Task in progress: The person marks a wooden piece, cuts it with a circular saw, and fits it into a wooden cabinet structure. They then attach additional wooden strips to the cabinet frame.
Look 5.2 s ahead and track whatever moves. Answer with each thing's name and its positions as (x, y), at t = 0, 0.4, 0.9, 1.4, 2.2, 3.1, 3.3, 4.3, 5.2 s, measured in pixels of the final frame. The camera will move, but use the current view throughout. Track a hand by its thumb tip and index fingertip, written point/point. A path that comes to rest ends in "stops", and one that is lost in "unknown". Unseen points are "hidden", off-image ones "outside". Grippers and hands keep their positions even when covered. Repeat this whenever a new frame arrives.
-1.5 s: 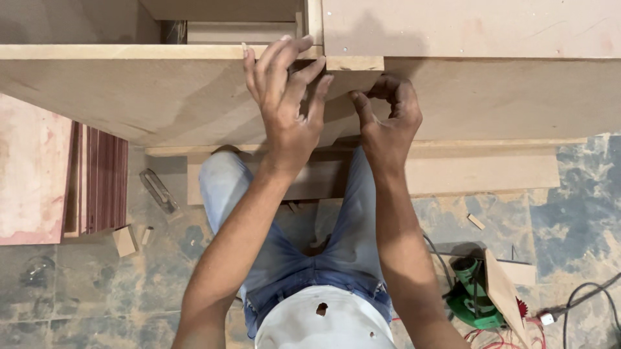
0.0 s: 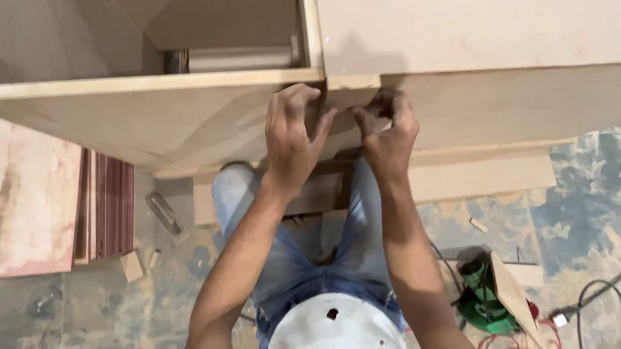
green circular saw with wooden base plate: (494, 296) (494, 296) (494, 296) (494, 296) (494, 296) (494, 296) (494, 296) (464, 320) outside
long flat MDF strip: (508, 273) (508, 273) (508, 273) (508, 273) (508, 273) (508, 273) (508, 273) (508, 273) (494, 267)
left hand: (335, 111)/(320, 90) (349, 99)/(358, 81) (340, 96)/(372, 81) (348, 97)/(334, 81) (299, 140)/(298, 126) (319, 139)/(297, 123) (300, 138)/(270, 120) (280, 135)/(257, 129) (268, 158)/(242, 152)
right hand: (353, 110)/(376, 96) (352, 110)/(372, 101) (351, 109)/(371, 101) (352, 108)/(374, 101) (350, 110)/(375, 97) (383, 153)/(400, 142) (427, 215)/(430, 212) outside/(486, 344) (456, 261)/(473, 287)

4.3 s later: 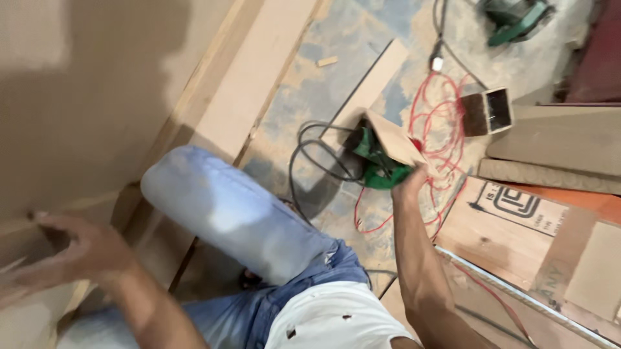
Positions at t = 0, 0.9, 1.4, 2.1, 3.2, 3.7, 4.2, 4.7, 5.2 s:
green circular saw with wooden base plate: (385, 152) (415, 188) (415, 188) (415, 188) (415, 188) (415, 188) (415, 188) (415, 188) hidden
long flat MDF strip: (365, 95) (365, 89) (386, 61) (396, 44) (302, 173) (282, 153) (256, 166) (261, 226) (246, 330)
left hand: (60, 231)/(10, 280) (78, 270)/(22, 336) (126, 255)/(39, 327) (329, 186)/(299, 132) (362, 214)/(302, 165) (363, 206)/(300, 152) (353, 213)/(281, 167) (325, 286)/(264, 285) outside
right hand: (420, 159)/(411, 148) (344, 107)/(372, 110) (373, 91)/(395, 81) (404, 28)/(375, 6) (311, 90)/(273, 85) (300, 86)/(266, 73) (297, 89)/(257, 78) (323, 92)/(276, 64) (487, 105)/(346, 70)

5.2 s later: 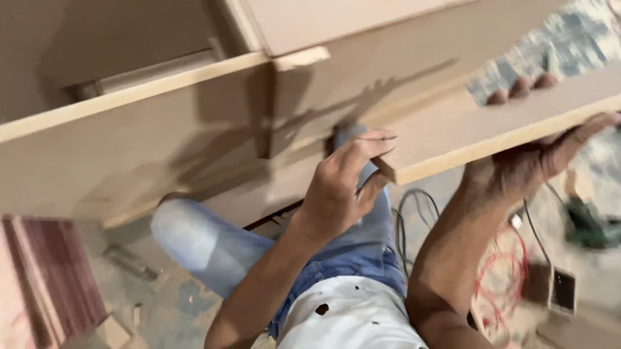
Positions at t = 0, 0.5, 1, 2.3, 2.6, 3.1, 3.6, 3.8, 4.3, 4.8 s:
long flat MDF strip: (505, 124) (195, 118) (3, 199) (7, 214) outside (84, 146) (104, 141) (104, 142) (55, 152) outside
left hand: (391, 172)/(387, 145) (176, 216)/(174, 208) (131, 281)/(134, 274) (69, 210)/outside (78, 192)/outside (136, 201)/(81, 216) (146, 205)/(104, 207) (146, 206)/(103, 208) (91, 211)/(47, 210) outside
right hand: (610, 122)/(550, 93) (279, 53)/(261, 65) outside (97, 210)/(74, 183) outside (63, 112)/(76, 118) (90, 97)/(92, 94) (89, 96)/(89, 91) (52, 115)/(42, 98) outside

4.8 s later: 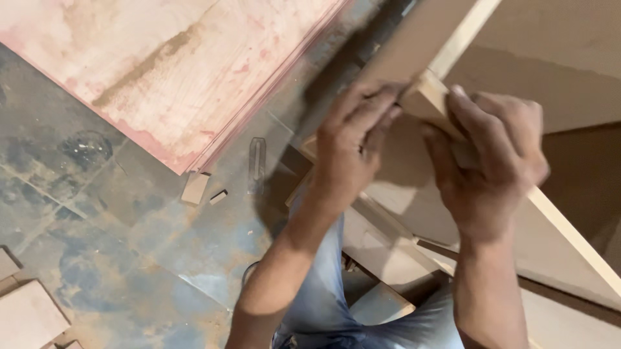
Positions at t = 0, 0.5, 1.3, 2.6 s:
long flat MDF strip: (408, 136) (414, 148) (399, 154) (360, 116)
left hand: (400, 110)/(409, 86) (383, 102)/(391, 80) (379, 100)/(376, 86) (314, 160)/(305, 140)
right hand: (429, 122)/(454, 97) (452, 144)/(482, 130) (450, 144)/(474, 133) (454, 145)/(477, 129)

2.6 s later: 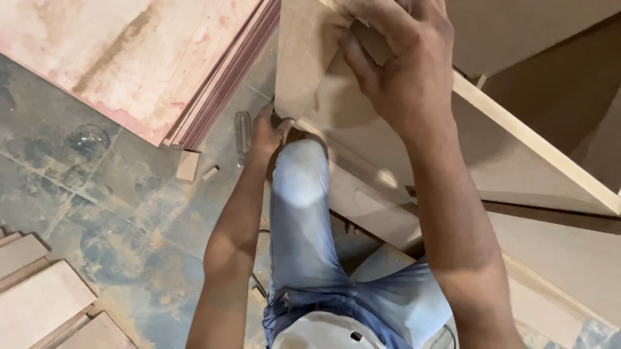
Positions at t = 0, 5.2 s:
left hand: (291, 120)/(280, 101) (272, 135)/(268, 117)

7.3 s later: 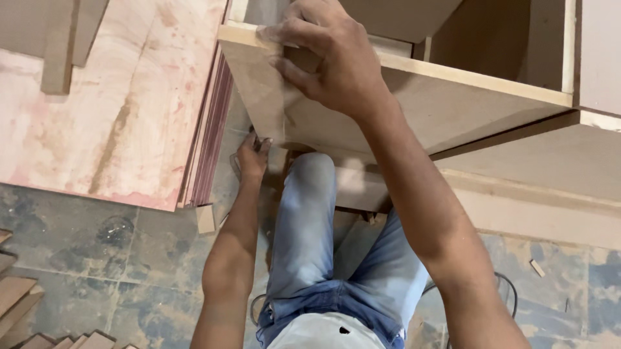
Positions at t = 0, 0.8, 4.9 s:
long flat MDF strip: (257, 82) (255, 85) (277, 91)
left hand: (269, 140)/(263, 131) (262, 124)/(245, 115) (289, 80)/(265, 58)
right hand: (282, 59)/(276, 36) (271, 60)/(262, 36) unknown

